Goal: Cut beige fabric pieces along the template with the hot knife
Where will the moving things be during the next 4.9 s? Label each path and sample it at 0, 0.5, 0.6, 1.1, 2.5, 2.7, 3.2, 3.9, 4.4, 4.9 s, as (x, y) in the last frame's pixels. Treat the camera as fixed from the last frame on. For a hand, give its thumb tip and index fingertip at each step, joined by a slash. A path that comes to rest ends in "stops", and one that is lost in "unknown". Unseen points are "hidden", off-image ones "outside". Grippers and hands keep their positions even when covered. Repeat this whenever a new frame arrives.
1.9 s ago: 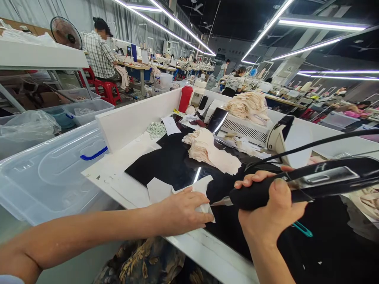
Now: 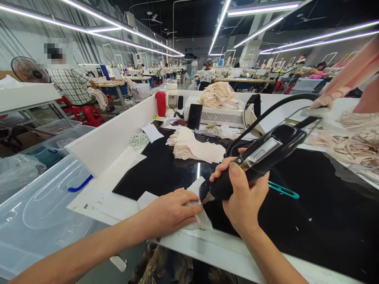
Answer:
black corded hot knife: (256, 162) (252, 159) (256, 161) (264, 163) (248, 155) (242, 153) (236, 150) (308, 158) stops
beige fabric piece: (192, 201) (193, 204) (192, 206) (184, 218) (185, 220) (185, 220) (184, 220) (187, 219) (223, 235) (190, 194)
left hand: (197, 219)/(202, 212) (199, 228)/(205, 214) (200, 229)/(206, 214) (195, 198)/(201, 200) (193, 215)/(202, 207) (193, 216)/(202, 206) (193, 216)/(202, 207) (187, 193)/(190, 198) (201, 192)/(204, 195) (188, 170)/(190, 181)
right hand: (230, 161)/(240, 154) (227, 159)/(239, 151) (229, 161)/(241, 153) (233, 165)/(243, 158) (226, 154)/(241, 147) (222, 154)/(237, 147) (220, 150)/(234, 144) (286, 164)/(312, 151) (204, 196)/(203, 213) (188, 175)/(194, 184)

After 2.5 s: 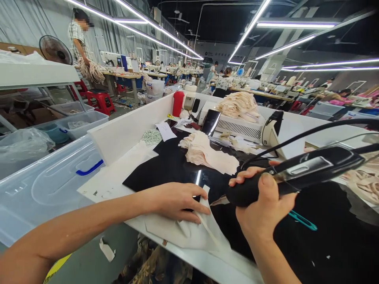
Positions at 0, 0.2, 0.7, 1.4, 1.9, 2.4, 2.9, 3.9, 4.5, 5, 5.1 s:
black corded hot knife: (290, 177) (280, 173) (271, 167) (373, 196) stops
beige fabric piece: (192, 227) (192, 226) (191, 227) (194, 226) (250, 258) (207, 203) (213, 164) (208, 154) hidden hidden hidden
beige fabric piece: hidden hidden hidden hidden hidden hidden hidden (135, 161) (138, 160) (148, 190) (148, 195)
left hand: (201, 223)/(210, 216) (201, 224)/(210, 216) (201, 225)/(210, 216) (196, 199)/(198, 205) (228, 206)/(226, 208) (209, 178)/(204, 188) (209, 139)/(200, 149) (147, 149)/(146, 144) (140, 148)/(140, 153) (153, 168)/(153, 173) (155, 173)/(154, 176)
right hand: (258, 170)/(272, 165) (252, 168)/(267, 164) (248, 163)/(264, 160) (327, 193)/(357, 185) (225, 209)/(217, 225) (207, 182)/(207, 192) (219, 165)/(213, 167) (221, 166)/(218, 163) (188, 186)/(189, 182) (161, 181)/(161, 183) (158, 186)/(161, 187)

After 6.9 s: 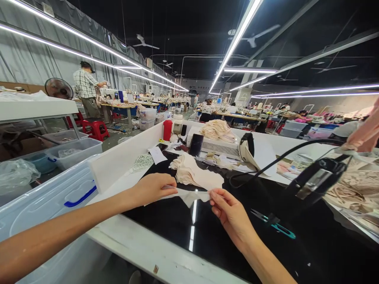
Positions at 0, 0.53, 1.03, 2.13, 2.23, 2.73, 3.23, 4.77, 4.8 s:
black corded hot knife: (305, 192) (305, 192) hidden (263, 176) (262, 175) (256, 175) (258, 177) (254, 176) (254, 176)
beige fabric piece: (189, 196) (189, 225) (186, 221) (187, 225) (187, 226) (185, 223) (195, 236) (184, 230) (184, 230)
left hand: (176, 191)/(173, 193) (192, 223)/(193, 224) (200, 242)/(200, 235) (211, 238)/(209, 243) (211, 235)/(209, 243) (212, 234)/(211, 241) (208, 219)/(205, 216) (213, 234)/(207, 233) (213, 232)/(207, 233)
right hand: (211, 192)/(211, 193) (209, 250)/(204, 248) unknown

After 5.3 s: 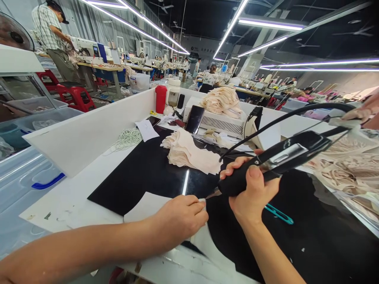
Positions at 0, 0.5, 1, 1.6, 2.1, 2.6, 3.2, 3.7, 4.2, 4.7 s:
black corded hot knife: (274, 163) (275, 164) (272, 163) (267, 163) (334, 186) (354, 215) (343, 206) (343, 204) (345, 208) (340, 206)
beige fabric piece: (173, 215) (174, 214) (174, 215) (174, 215) (184, 212) (167, 206) stops
left hand: (201, 217)/(198, 222) (201, 215)/(198, 222) (199, 213)/(198, 221) (201, 212)/(198, 221) (199, 202)/(196, 205) (216, 259)/(221, 238) (216, 262)/(220, 236) (217, 259)/(220, 235) stops
right hand: (249, 163)/(258, 154) (249, 164)/(257, 155) (245, 163)/(256, 155) (238, 163)/(251, 156) (290, 181)/(299, 169) (308, 207)/(312, 190) (302, 201)/(306, 185) (301, 200)/(306, 184) (301, 203)/(308, 186) (294, 201)/(305, 186)

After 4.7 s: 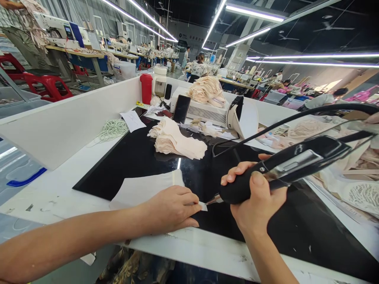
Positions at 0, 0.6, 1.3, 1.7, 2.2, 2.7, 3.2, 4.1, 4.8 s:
black corded hot knife: (281, 168) (288, 176) (296, 181) (277, 167) (272, 165) (281, 169) (274, 173) (288, 174) (283, 161)
beige fabric piece: (155, 189) (155, 189) (161, 186) (160, 186) (160, 186) (160, 186) (160, 185) (171, 190) (173, 200)
left hand: (198, 227)/(202, 210) (199, 226)/(201, 210) (195, 217)/(190, 208) (195, 217)/(190, 210) (196, 217)/(192, 207) (195, 216)/(192, 208) (195, 217)/(194, 208) (191, 199)/(190, 197) (190, 187)/(187, 187)
right hand: (251, 169)/(262, 157) (255, 175)/(265, 162) (264, 178)/(276, 165) (248, 166)/(261, 155) (243, 165)/(258, 154) (249, 168)/(267, 158) (241, 171)/(256, 161) (257, 170)/(271, 161) (258, 157)/(263, 161)

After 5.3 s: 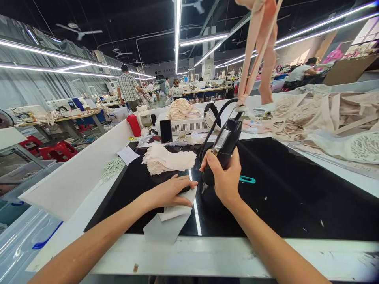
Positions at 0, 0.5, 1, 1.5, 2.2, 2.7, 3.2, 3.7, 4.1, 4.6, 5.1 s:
black corded hot knife: (223, 150) (208, 146) (199, 151) (207, 149) (206, 150) (206, 154) (206, 158) (204, 162) (210, 160) (209, 161) (221, 165)
beige fabric piece: (173, 215) (170, 217) (169, 218) (170, 218) (169, 218) (169, 218) (169, 219) (169, 230) (180, 209) (175, 217) (177, 216)
left hand: (192, 208)/(197, 189) (187, 212)/(189, 195) (187, 212)/(187, 195) (187, 212)/(191, 195) (188, 213)/(189, 198) (186, 212)/(190, 197) (187, 214)/(189, 197) (183, 212)/(181, 212) (176, 219)/(182, 221) (169, 201)/(180, 198) (173, 198)/(183, 198)
right hand: (206, 153)/(215, 152) (192, 153)/(201, 152) (185, 158)/(193, 156) (191, 152)/(200, 148) (190, 157)/(198, 155) (190, 161)/(197, 159) (189, 165)/(196, 161) (186, 166)/(195, 162) (194, 163)/(203, 161) (191, 167)/(201, 158) (201, 173)/(212, 160)

